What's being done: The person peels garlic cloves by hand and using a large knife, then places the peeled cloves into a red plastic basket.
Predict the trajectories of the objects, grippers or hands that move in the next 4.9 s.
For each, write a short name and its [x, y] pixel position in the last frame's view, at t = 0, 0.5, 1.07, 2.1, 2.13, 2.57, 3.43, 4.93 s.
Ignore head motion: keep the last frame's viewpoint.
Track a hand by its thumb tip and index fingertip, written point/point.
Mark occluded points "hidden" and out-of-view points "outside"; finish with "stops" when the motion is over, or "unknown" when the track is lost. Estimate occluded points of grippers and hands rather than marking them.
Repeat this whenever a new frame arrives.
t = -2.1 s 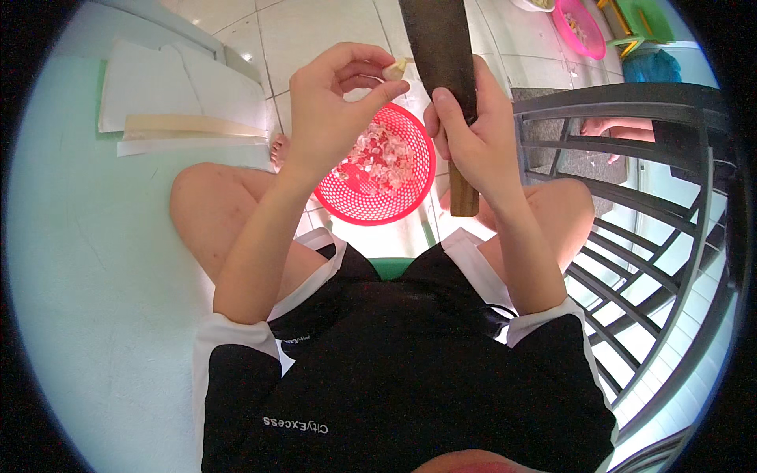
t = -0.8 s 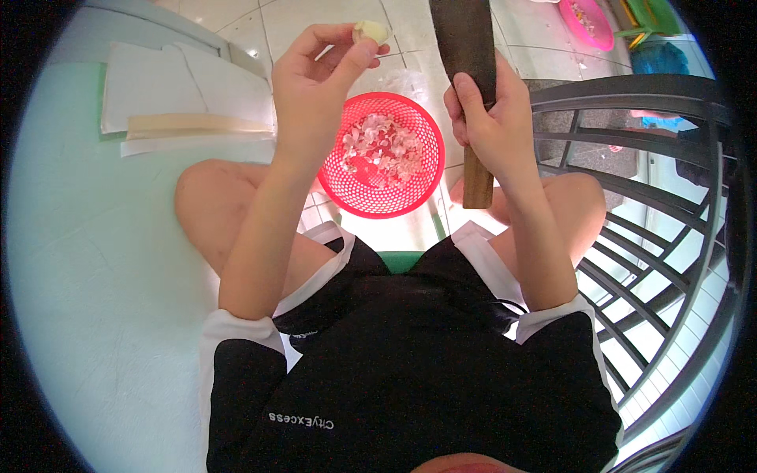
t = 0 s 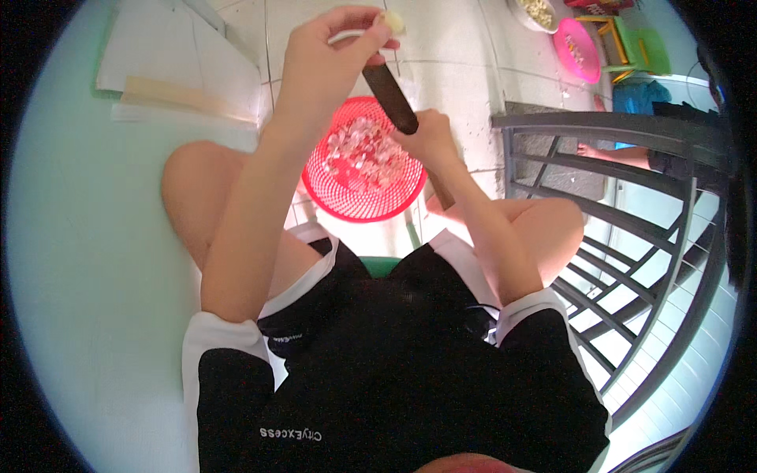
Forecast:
large cleaver with wooden handle: [393, 101] [479, 65] [468, 66] [406, 72] [405, 73] [404, 77] [399, 85] [396, 100]
garlic clove: [392, 24] [425, 65] [436, 69] [439, 60] [439, 60] [438, 64] [439, 65] [432, 69]
left hand: [384, 27]/[385, 20] [420, 61]/[419, 49] [427, 66]/[430, 57] [419, 76]/[428, 49] [420, 76]/[428, 48] [421, 76]/[435, 53] [427, 82]/[438, 61] [424, 85]/[418, 61]
right hand: [394, 133]/[410, 131] [459, 86]/[444, 76] [490, 101]/[465, 76] [451, 140]/[462, 75] [449, 141]/[461, 77] [453, 141]/[464, 72] [455, 146]/[463, 75] [452, 151]/[464, 78]

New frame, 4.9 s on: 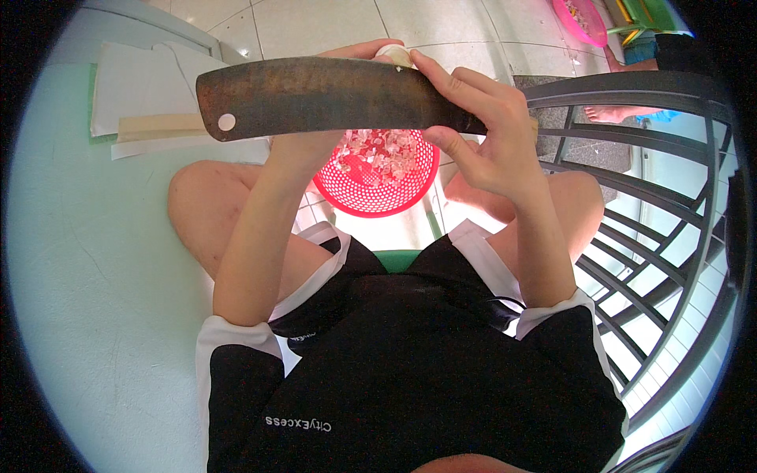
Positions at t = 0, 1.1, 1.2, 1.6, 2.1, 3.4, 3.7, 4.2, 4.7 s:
large cleaver with wooden handle: [352, 95] [355, 93] [354, 93] [354, 90] [358, 65] [483, 64] [481, 61] [467, 63] [498, 60]
garlic clove: [393, 54] [394, 56] [393, 56] [394, 56] hidden [426, 88] [430, 88] [431, 98] [455, 82]
left hand: [380, 73]/[382, 49] [380, 77]/[389, 46] [377, 75]/[392, 47] [378, 76]/[390, 47] [371, 79]/[377, 61] [411, 85]/[416, 76] [415, 85]/[420, 87] [419, 101]/[424, 105] [411, 100]/[418, 105]
right hand: [424, 136]/[421, 56] [425, 136]/[423, 59] [424, 137]/[423, 59] [422, 135]/[422, 57] [431, 131]/[422, 60] [432, 107]/[430, 73] [425, 105]/[430, 81] [427, 119]/[433, 89] [453, 88]/[450, 72]

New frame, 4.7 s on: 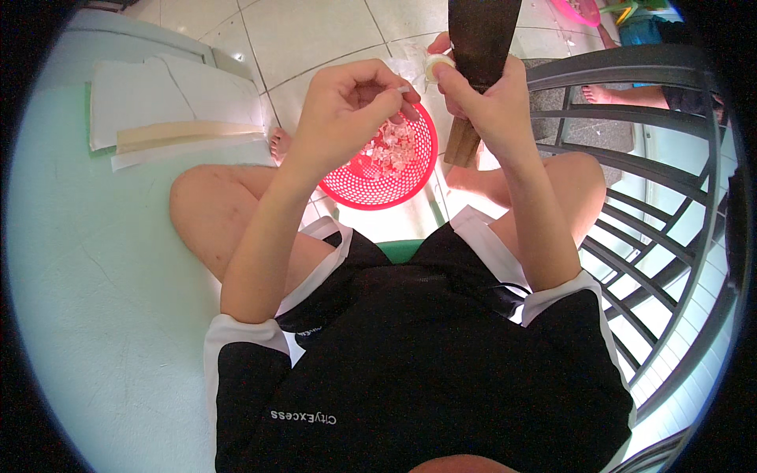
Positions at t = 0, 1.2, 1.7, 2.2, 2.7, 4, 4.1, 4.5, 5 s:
large cleaver with wooden handle: [481, 41] [461, 50] [455, 52] [444, 59] [433, 75] [437, 38] [419, 40] [352, 74] [338, 77]
garlic clove: [440, 67] [412, 74] [413, 75] [414, 96] [422, 122] [412, 78] [400, 69] [397, 50] [390, 55]
left hand: [397, 89]/[404, 93] [402, 87]/[404, 89] [403, 89]/[401, 90] [399, 105]/[393, 107] [391, 88]/[381, 90] [400, 64]/[417, 61] [387, 61]/[405, 59] [370, 58]/[395, 42] [374, 59]/[393, 44]
right hand: [438, 73]/[434, 59] [415, 78]/[422, 67] [415, 79]/[419, 68] [417, 98]/[419, 90] [421, 125]/[418, 110] [431, 97]/[440, 59] [432, 102]/[437, 53] [420, 121]/[424, 49] [425, 126]/[418, 59]

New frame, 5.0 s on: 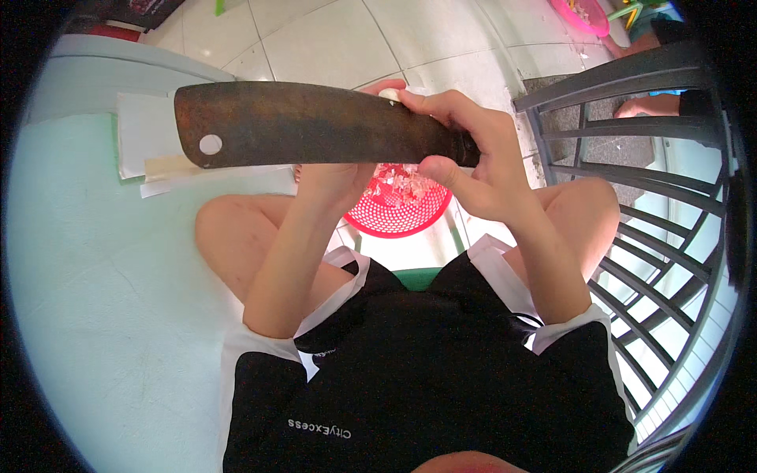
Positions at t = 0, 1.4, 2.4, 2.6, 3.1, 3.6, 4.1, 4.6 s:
large cleaver with wooden handle: [337, 124] [461, 64] [422, 138] [414, 95] [403, 98] [403, 98] [419, 97] [425, 101]
garlic clove: [389, 95] [387, 111] [367, 101] [364, 100] [380, 96] [382, 101] [379, 101] [347, 89]
left hand: [371, 102]/[393, 83] [386, 122]/[389, 96] [374, 120]/[369, 113] [369, 105]/[363, 95] [380, 103]/[382, 87] [380, 108]/[387, 93] [370, 101]/[388, 91] [331, 86]/[358, 81]
right hand: [419, 168]/[413, 99] [491, 77]/[439, 66] [408, 154]/[419, 156] [423, 92]/[412, 114] [425, 88]/[396, 98] [427, 96]/[397, 103] [445, 85]/[407, 112] [441, 89]/[423, 117]

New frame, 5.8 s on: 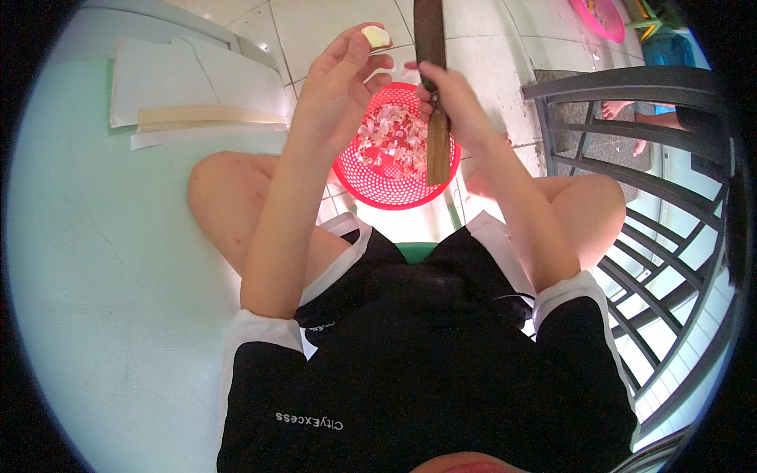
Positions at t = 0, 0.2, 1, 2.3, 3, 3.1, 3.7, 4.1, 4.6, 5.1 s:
large cleaver with wooden handle: [432, 59] [445, 51] [344, 94] [427, 53] [348, 101] [349, 102] [344, 88] [341, 89] [336, 87] [341, 77]
garlic clove: [375, 38] [382, 48] [382, 58] [378, 70] [381, 67] [382, 67] [383, 67] [379, 67] stops
left hand: [356, 37]/[379, 30] [361, 48]/[379, 34] [346, 81]/[373, 44] [350, 64]/[386, 58] [358, 81]/[374, 48] [359, 82]/[375, 48] [358, 81]/[362, 55] [360, 80]/[359, 54] [366, 93]/[361, 67] [367, 95]/[360, 70]
right hand: [422, 65]/[411, 76] [467, 61]/[429, 51] [421, 143]/[423, 50] [456, 99]/[421, 63] [422, 143]/[409, 65] [421, 144]/[409, 65] [413, 141]/[403, 74] [412, 142]/[400, 73] [414, 142]/[399, 73] [407, 141]/[392, 78]

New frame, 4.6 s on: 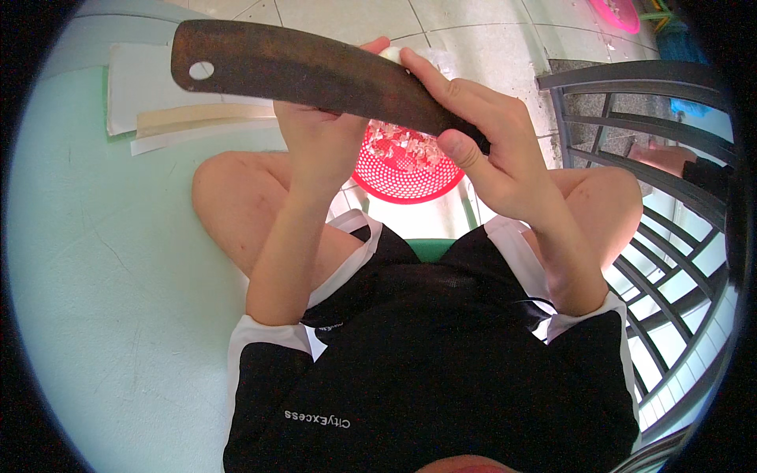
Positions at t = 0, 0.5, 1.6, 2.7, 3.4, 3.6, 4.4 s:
large cleaver with wooden handle: [345, 78] [351, 66] [386, 59] [449, 60] [364, 65] [357, 69] [361, 62]
left hand: [380, 83]/[373, 55] [381, 86]/[372, 58] [391, 81]/[375, 42] [397, 77]/[383, 43] [382, 77]/[363, 43] [381, 78]/[360, 45] [384, 86]/[371, 54]
right hand: [439, 143]/[418, 61] [430, 142]/[410, 67] [452, 134]/[415, 52] [488, 79]/[437, 87] [441, 134]/[417, 61] [440, 135]/[414, 61] [443, 129]/[422, 51]

